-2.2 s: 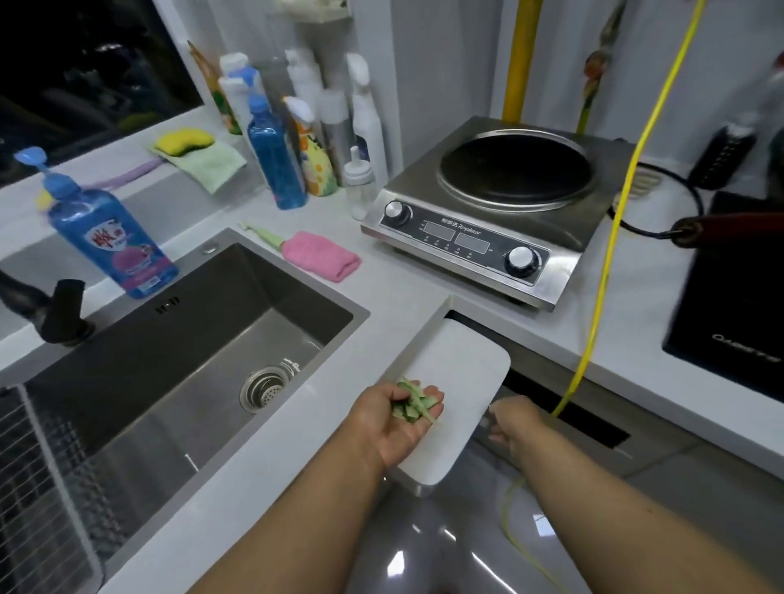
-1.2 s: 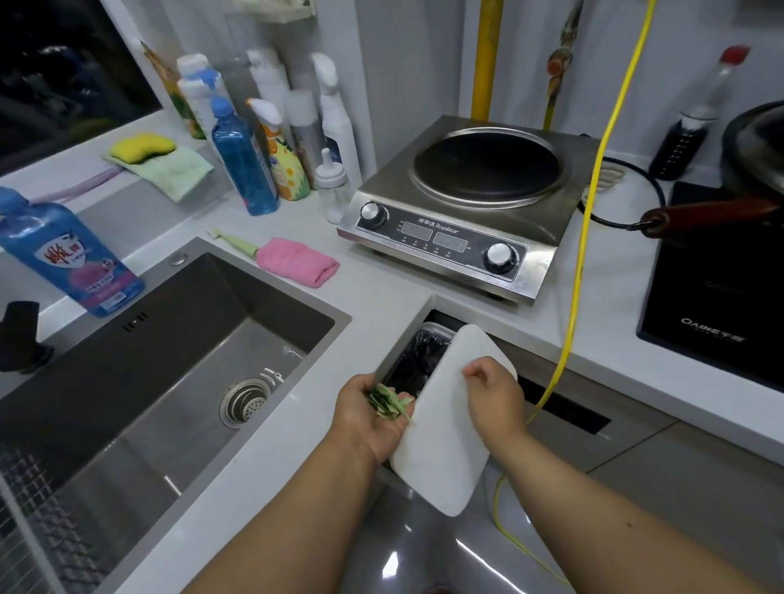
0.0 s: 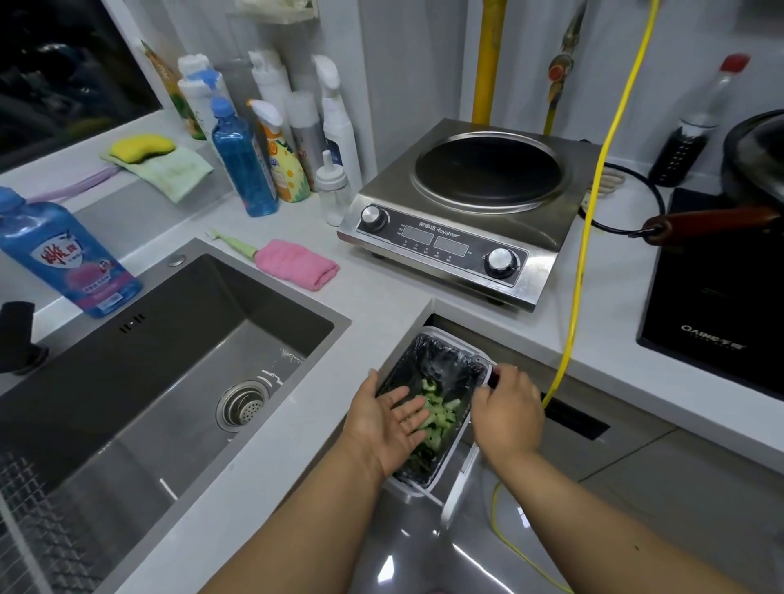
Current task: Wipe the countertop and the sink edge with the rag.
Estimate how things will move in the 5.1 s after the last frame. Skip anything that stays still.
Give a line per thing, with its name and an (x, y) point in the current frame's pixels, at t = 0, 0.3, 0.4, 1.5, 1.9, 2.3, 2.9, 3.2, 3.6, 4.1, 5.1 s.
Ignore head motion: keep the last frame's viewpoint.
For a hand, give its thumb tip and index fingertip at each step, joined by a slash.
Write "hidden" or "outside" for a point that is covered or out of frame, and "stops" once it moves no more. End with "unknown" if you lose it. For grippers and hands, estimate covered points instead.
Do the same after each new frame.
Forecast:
white trash can lid: (468, 463) (475, 447) (471, 440) (419, 401) (419, 401) (419, 401) hidden hidden hidden hidden hidden
pink rag: (296, 265) (296, 265) (296, 265) (296, 265) (296, 265) (296, 265) (285, 262) (284, 265) (283, 253) (290, 230) (218, 235)
light green toothbrush: (235, 244) (235, 244) (235, 244) (235, 244) (235, 244) (235, 244) (235, 244) (235, 244) (235, 244) (235, 244) (164, 241)
left hand: (380, 372)/(412, 390) (387, 371)/(420, 387) (387, 371)/(419, 386) (298, 327)/(322, 336) (189, 342)/(212, 351) (125, 342)/(151, 353) (218, 262)/(242, 269) (239, 261)/(256, 266) (243, 249)/(266, 255) (244, 205)/(253, 205) (181, 247)/(190, 252)
right hand: (489, 388)/(498, 370) (485, 393)/(509, 383) (480, 384)/(502, 376) (336, 313)/(339, 321) (236, 321)/(254, 345) (210, 314)/(228, 344) (295, 247)/(308, 248) (300, 245)/(302, 246) (244, 267)/(240, 260) (288, 198)/(278, 199) (191, 252)/(201, 224)

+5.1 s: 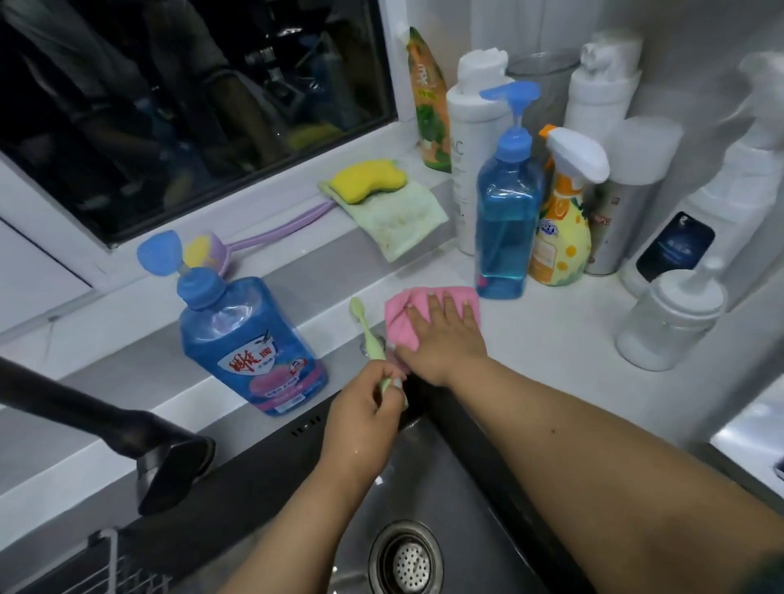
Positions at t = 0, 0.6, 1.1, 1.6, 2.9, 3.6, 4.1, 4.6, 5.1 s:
pink rag: (429, 318) (464, 345) (586, 451) hidden (247, 404) (369, 359) (463, 410) (581, 524) (574, 494)
light green toothbrush: (372, 343) (399, 343) (478, 346) (485, 363) stops
wide blue dish soap pump bottle with pink label: (249, 345) (249, 345) (249, 345) (249, 345) (161, 285) (265, 335) (258, 342) (265, 349) (265, 349)
left hand: (399, 377)/(408, 385) (419, 372)/(405, 348) (516, 371)/(499, 357) (378, 386)/(334, 355) (167, 299)/(85, 266) (259, 344)/(216, 310) (236, 350)/(152, 294) outside/(420, 591) outside
right hand: (394, 344)/(410, 297) (450, 354)/(451, 316) (589, 484)/(566, 447) unknown

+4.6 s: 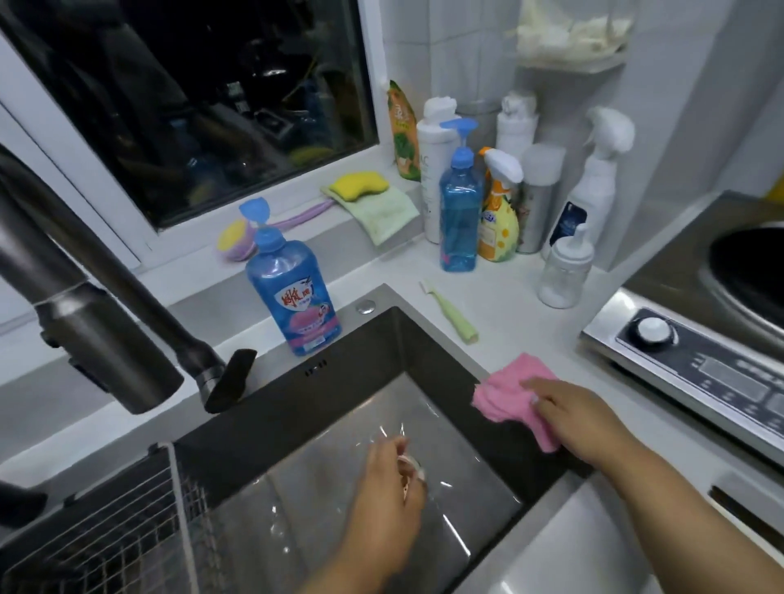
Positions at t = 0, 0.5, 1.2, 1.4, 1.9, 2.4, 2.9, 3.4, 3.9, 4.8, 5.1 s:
pink rag: (517, 394) (514, 383) (603, 441) (563, 526) (626, 469) outside outside outside outside outside outside
left hand: (418, 466)/(415, 433) (493, 566)/(465, 525) (455, 569)/(431, 547) outside outside outside outside outside outside outside outside
right hand: (532, 396)/(514, 384) (497, 400)/(494, 359) (600, 461)/(589, 414) (554, 563)/(537, 490) (630, 499)/(612, 436) outside/(487, 558) outside outside outside outside outside

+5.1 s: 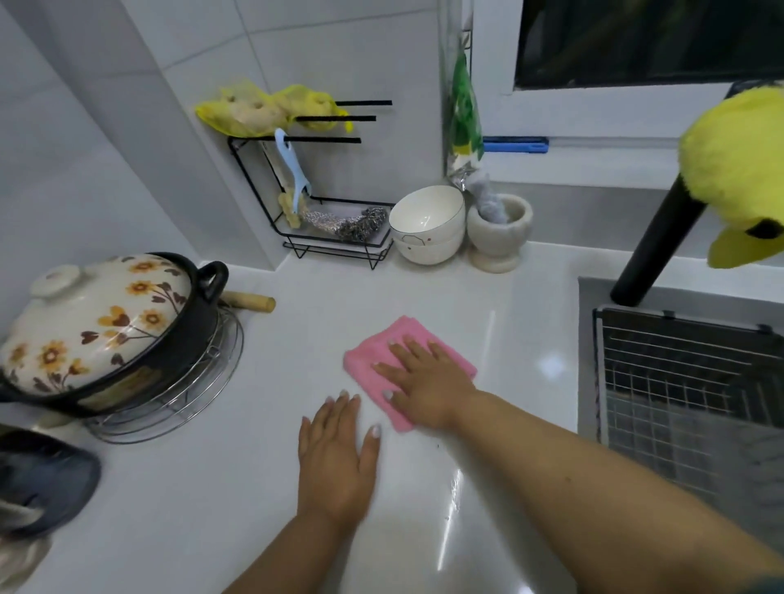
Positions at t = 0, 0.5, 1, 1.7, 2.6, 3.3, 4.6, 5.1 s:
pink rag: (404, 365) (457, 330) (329, 388) (206, 526) (460, 420) (532, 352) (540, 418) outside
left hand: (374, 426)/(356, 396) (275, 470)/(267, 444) (270, 466)/(263, 441) (107, 506)/(157, 489) (327, 471)/(327, 444) (333, 491)/(327, 443) (320, 486)/(330, 462) (327, 481)/(330, 459)
right hand: (386, 389)/(374, 358) (427, 338)/(435, 309) (333, 415)/(310, 380) (176, 589)/(154, 538) (451, 456)/(435, 409) (513, 370)/(517, 335) (510, 438)/(506, 390) outside

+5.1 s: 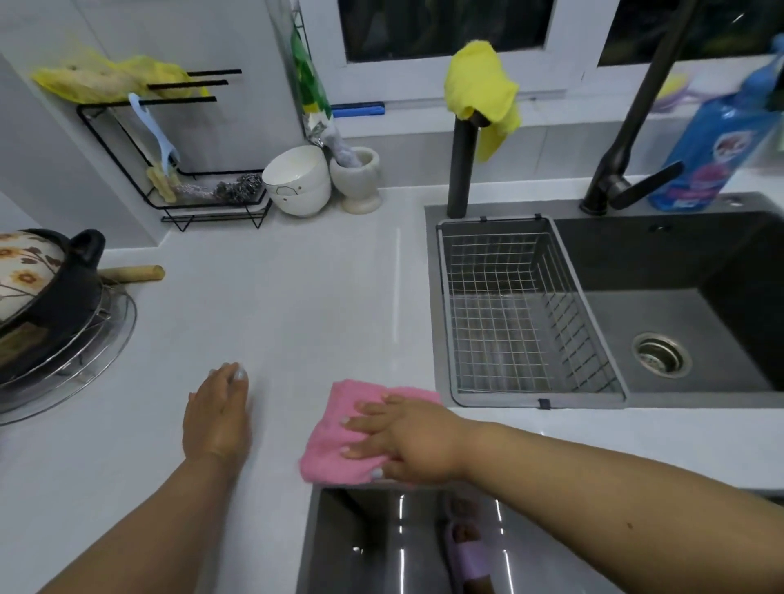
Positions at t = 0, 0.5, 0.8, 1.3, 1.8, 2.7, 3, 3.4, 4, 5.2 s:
pink rag: (361, 429) (462, 368) (470, 324) (449, 284) (523, 229) (484, 184) (535, 176) (565, 184) (598, 235) (589, 279)
left hand: (239, 371)/(242, 367) (351, 322)/(373, 326) (440, 313)/(443, 314) (420, 247)/(440, 268) (506, 233)/(507, 219) (462, 261)/(440, 259) (460, 265)/(440, 260) (464, 257)/(442, 256) (467, 248)/(448, 241) (608, 221)/(589, 230)
right hand: (372, 463)/(342, 438) (462, 337)/(442, 348) (479, 269)/(453, 296) (463, 275)/(452, 278) (542, 206)/(528, 206) (475, 197)/(466, 192) (526, 187)/(528, 189) (537, 194)/(553, 198) (618, 194)/(590, 235) (620, 201)/(616, 204)

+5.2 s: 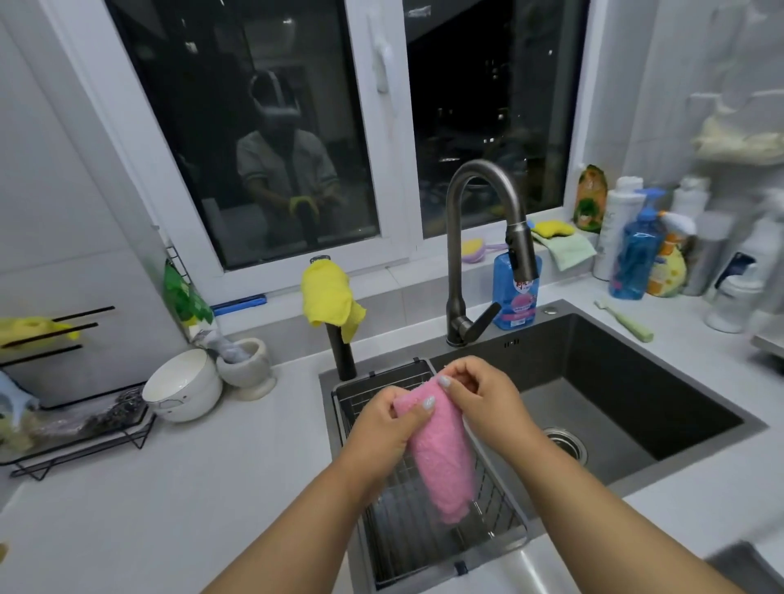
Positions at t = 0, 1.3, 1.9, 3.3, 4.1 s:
pink rag: (439, 447) (612, 350) (647, 349) (668, 334) (670, 330)
left hand: (434, 398)/(428, 402) (582, 332)/(589, 321) (620, 328)/(628, 324) (673, 357)/(671, 334) (614, 329)/(604, 319)
right hand: (440, 376)/(438, 378) (625, 342)/(620, 339) (660, 344)/(646, 336) (686, 344)/(676, 339) (673, 346)/(673, 352)

